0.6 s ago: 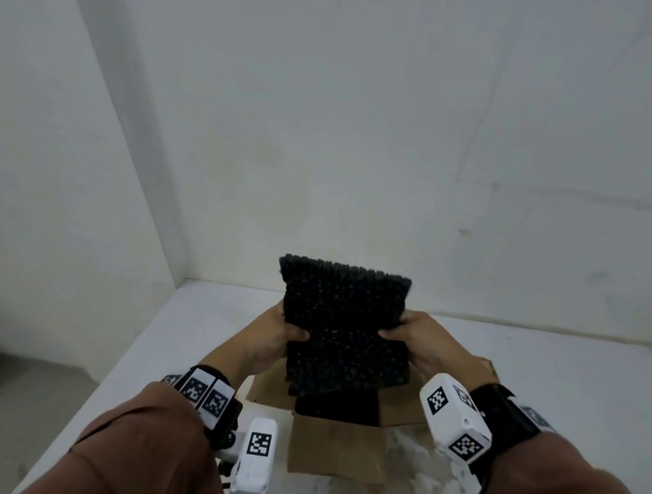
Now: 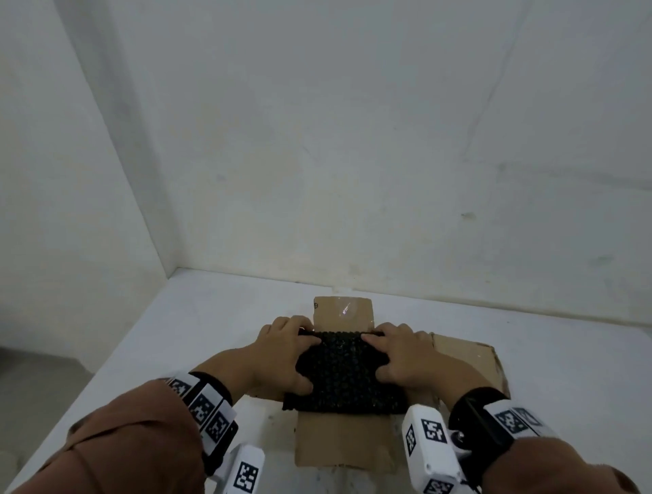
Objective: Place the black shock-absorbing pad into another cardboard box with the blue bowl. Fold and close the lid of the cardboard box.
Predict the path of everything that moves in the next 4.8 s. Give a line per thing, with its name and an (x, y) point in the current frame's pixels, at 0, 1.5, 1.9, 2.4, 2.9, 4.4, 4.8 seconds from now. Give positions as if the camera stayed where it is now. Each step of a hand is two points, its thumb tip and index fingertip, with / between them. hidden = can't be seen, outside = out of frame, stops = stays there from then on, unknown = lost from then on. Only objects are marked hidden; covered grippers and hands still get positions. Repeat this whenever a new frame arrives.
cardboard box with flaps: (343, 392) (343, 392) (343, 392) (345, 393) (347, 407) (347, 398) (343, 388)
left hand: (312, 388)/(320, 337) (313, 392)/(325, 354) (318, 395)/(334, 345) (297, 357)/(306, 329) (308, 350)/(311, 341) (318, 366)/(303, 372) (317, 363)/(307, 350)
right hand: (376, 375)/(362, 335) (372, 396)/(357, 341) (369, 397)/(357, 340) (380, 367)/(378, 334) (418, 373)/(409, 334) (363, 391)/(382, 391) (365, 324)/(386, 299)

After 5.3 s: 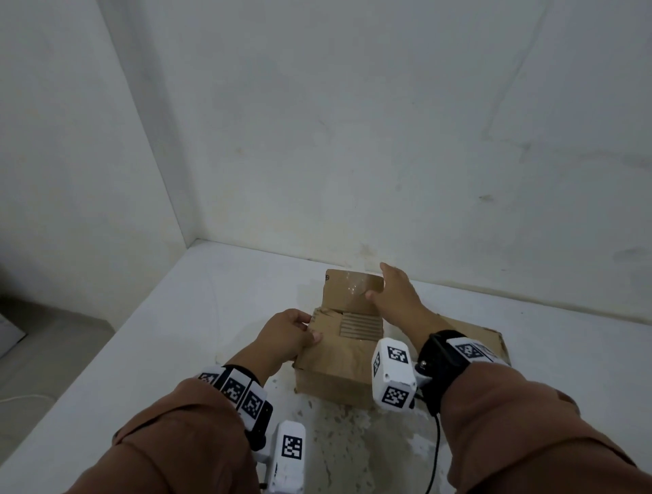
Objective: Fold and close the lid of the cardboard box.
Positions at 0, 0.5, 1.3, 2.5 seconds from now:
left hand: (321, 333)/(315, 322) (321, 332)/(313, 322) (347, 344)/(316, 322) (331, 348)/(315, 326)
right hand: (367, 291)/(381, 264) (369, 323)/(357, 316) (350, 341)/(354, 340) (359, 351)/(355, 335)

